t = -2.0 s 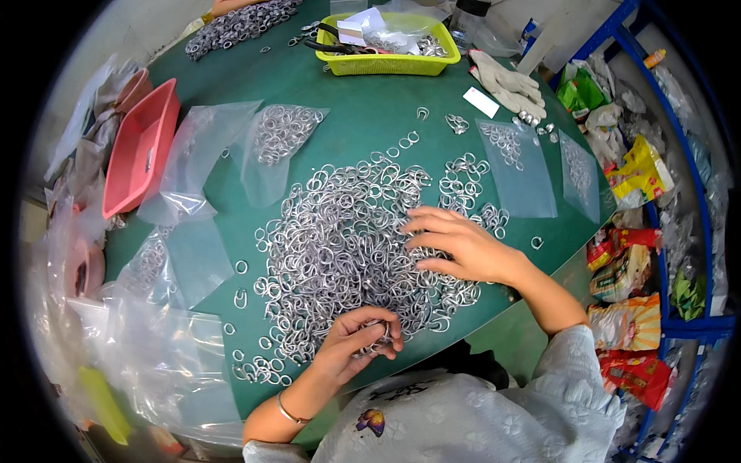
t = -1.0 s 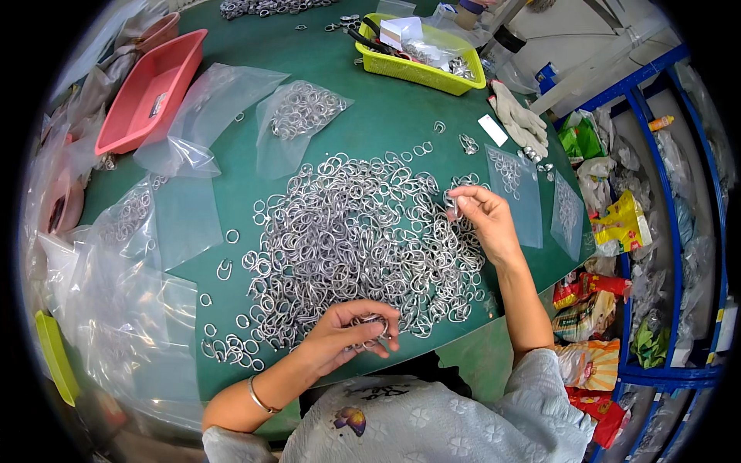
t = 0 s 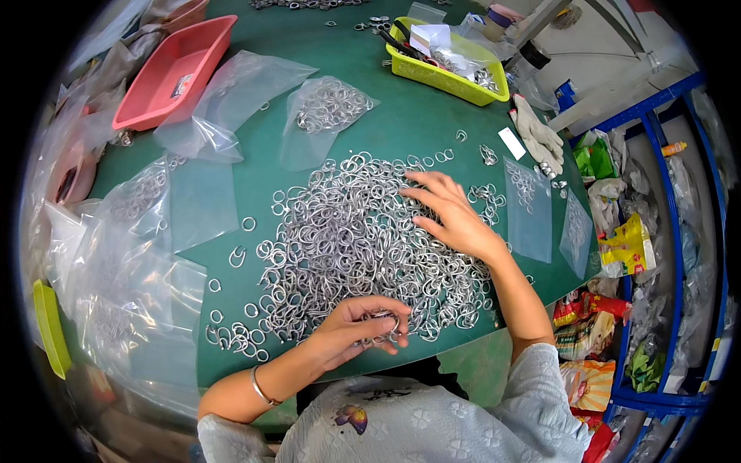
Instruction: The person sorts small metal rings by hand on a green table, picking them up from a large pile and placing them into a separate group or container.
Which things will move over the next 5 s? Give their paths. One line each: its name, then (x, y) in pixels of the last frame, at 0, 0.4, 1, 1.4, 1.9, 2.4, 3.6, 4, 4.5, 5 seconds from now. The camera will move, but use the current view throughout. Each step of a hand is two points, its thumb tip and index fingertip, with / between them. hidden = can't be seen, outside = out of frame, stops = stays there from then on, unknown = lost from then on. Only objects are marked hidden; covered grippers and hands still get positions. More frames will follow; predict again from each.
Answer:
handful of silver metal rings: (379, 328) (380, 327) (378, 326) (379, 324) (381, 325) (383, 325) (396, 328) (394, 326) (394, 329) (396, 334)
large pile of silver metal rings: (368, 245) (365, 246) (365, 246) (363, 246) (357, 248) (355, 248) (357, 255) (358, 257) (367, 254) (357, 257)
left hand: (390, 323)/(409, 312) (393, 321)/(409, 312) (390, 320)/(407, 309) (391, 318)/(406, 309) (394, 320)/(410, 310) (394, 320)/(411, 311) (407, 327)/(424, 317) (405, 322)/(422, 315) (406, 326)/(423, 318) (408, 335)/(426, 327)
right hand: (421, 218)/(409, 195) (458, 213)/(457, 202) (452, 217)/(454, 206) (383, 234)/(371, 191) (430, 235)/(421, 215) (399, 259)/(389, 237) (435, 235)/(431, 228) (405, 282)/(378, 242) (457, 220)/(461, 210) (442, 254)/(434, 221)

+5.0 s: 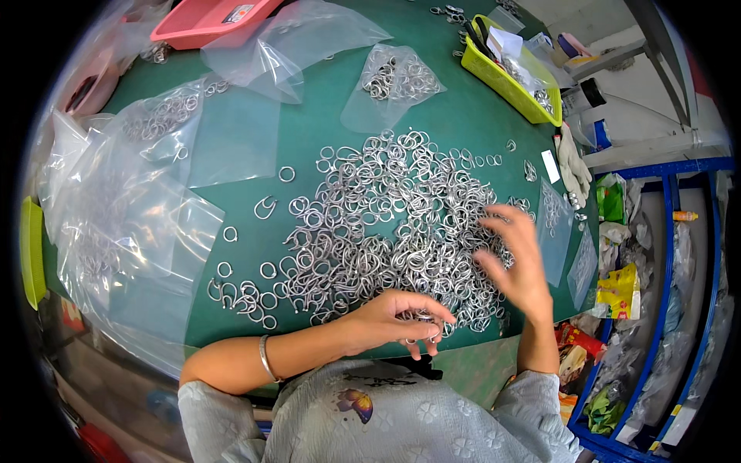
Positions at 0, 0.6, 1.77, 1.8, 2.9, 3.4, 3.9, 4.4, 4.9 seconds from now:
handful of silver metal rings: (423, 325) (419, 337) (420, 337) (419, 338) (419, 334) (416, 333) (408, 306) (408, 316) (412, 323)
small silver ring: hidden hidden hidden hidden (465, 199) (458, 196) (447, 275) hidden hidden
left hand: (437, 329)/(452, 325) (436, 352)/(449, 347) (437, 353)/(451, 348) (437, 353)/(450, 348) (436, 350)/(450, 343) (436, 348)/(449, 343) (417, 273)/(443, 274) (422, 289)/(431, 306) (431, 307)/(441, 313)
right hand: (480, 257)/(485, 223) (455, 226)/(469, 221) (417, 256)/(409, 214) (407, 259)/(398, 217) (470, 204)/(474, 199) (454, 197)/(458, 192) (450, 272)/(446, 260) (406, 195)/(406, 151) (433, 222)/(423, 204)

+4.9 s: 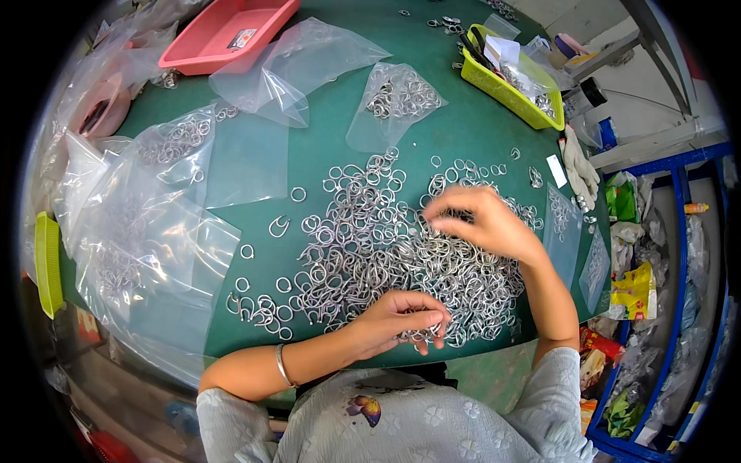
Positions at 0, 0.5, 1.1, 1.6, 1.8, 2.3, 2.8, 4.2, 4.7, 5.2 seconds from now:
handful of silver metal rings: (420, 331) (423, 332) (426, 333) (427, 334) (427, 335) (429, 343) stops
left hand: (437, 315)/(448, 320) (440, 327)/(449, 330) (442, 330)/(452, 333) (445, 333)/(453, 335) (444, 332)/(454, 334) (449, 344)/(456, 345) (449, 359)/(455, 361) stops
right hand: (437, 235)/(426, 217) (439, 236)/(432, 224) (472, 241)/(464, 229) (436, 284)/(428, 225) (427, 267)/(435, 240) (400, 288)/(390, 250) (422, 245)/(427, 234) (448, 263)/(455, 216) (443, 243)/(441, 223) (450, 284)/(451, 243)

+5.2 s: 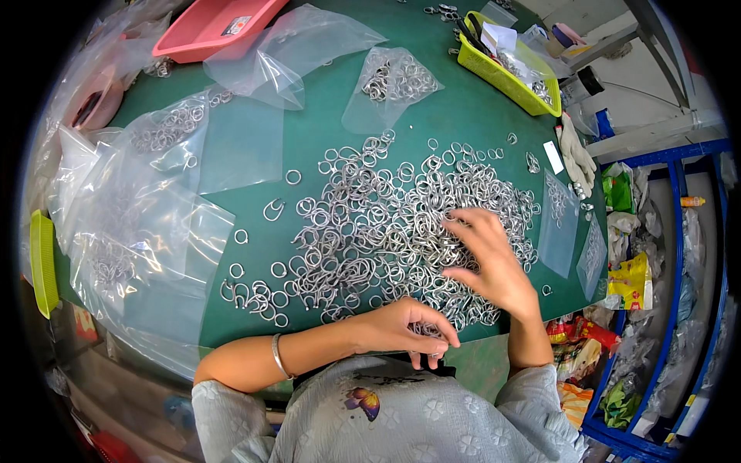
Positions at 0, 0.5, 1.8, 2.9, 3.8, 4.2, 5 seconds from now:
handful of silver metal rings: (426, 333) (425, 334) (423, 335) (430, 363) (374, 371) (378, 367) (369, 375)
large pile of silver metal rings: (408, 237) (411, 235) (413, 235) (415, 231) (421, 230) (416, 236) (417, 238)
left hand: (445, 348)/(452, 349) (443, 349)/(451, 350) (441, 349)/(451, 349) (450, 372)/(455, 370) (384, 356)/(395, 351) (387, 356)/(397, 351) (379, 363)/(386, 363)
right hand: (448, 267)/(448, 225) (456, 290)/(448, 270) (437, 256)/(440, 229) (420, 252)/(431, 229) (386, 281)/(390, 273) (339, 306)/(328, 284) (367, 309)/(360, 289)

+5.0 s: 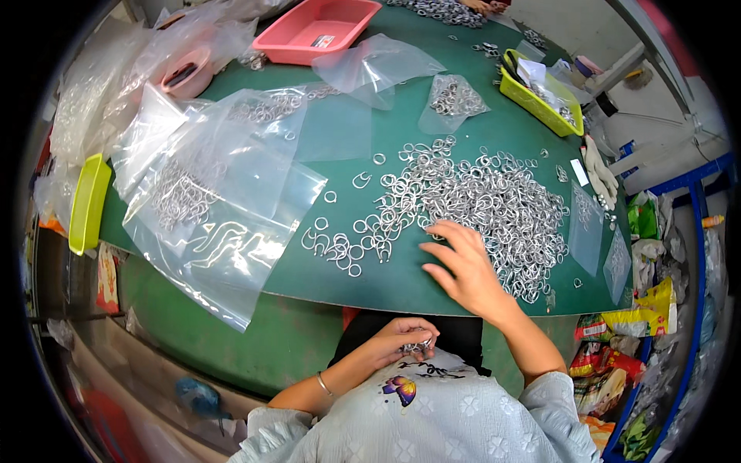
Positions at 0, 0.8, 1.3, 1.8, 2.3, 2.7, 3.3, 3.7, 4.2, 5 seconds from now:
handful of silver metal rings: (418, 346) (429, 347) (428, 348) (440, 336) (458, 315) (475, 305) (476, 305) (477, 313) (470, 315) (469, 318)
large pile of silver metal rings: (472, 212) (481, 209) (486, 192) (494, 198) (489, 197) (489, 197) (491, 197) (485, 198) stops
small silver ring: hidden hidden hidden hidden (518, 251) (499, 284) hidden hidden hidden hidden
U-shaped silver ring: hidden hidden hidden hidden hidden hidden (559, 253) (559, 252) (531, 262) (541, 261)
left hand: (430, 333)/(435, 337) (441, 333)/(451, 330) (438, 333)/(446, 331) (448, 318)/(455, 320) (463, 296)/(472, 290) (483, 283)/(489, 273) (476, 287)/(482, 290) (475, 291)/(481, 300) (476, 294)/(474, 305) (472, 297)/(471, 309)
right hand: (430, 269)/(427, 248) (485, 260)/(537, 238) (464, 200)/(482, 180) (490, 235)/(492, 230) (520, 253)/(515, 252) (502, 290)/(506, 285) (494, 276)/(510, 249) (553, 258)/(561, 251) (528, 271)/(533, 259) (536, 267)/(541, 258)

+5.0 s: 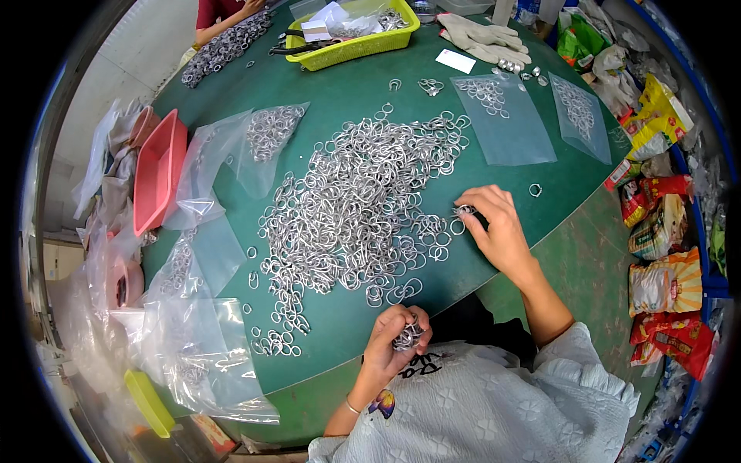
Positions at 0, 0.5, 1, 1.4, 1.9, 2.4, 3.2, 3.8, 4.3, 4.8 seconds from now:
right hand: (465, 218)/(463, 206) (431, 244)/(434, 233) (420, 202)/(406, 171) (413, 240)/(399, 207) (439, 222)/(441, 216) (450, 231)/(448, 192) (468, 153)/(457, 149) (477, 178)/(469, 167) (436, 206)/(431, 181) (437, 217)/(434, 186)

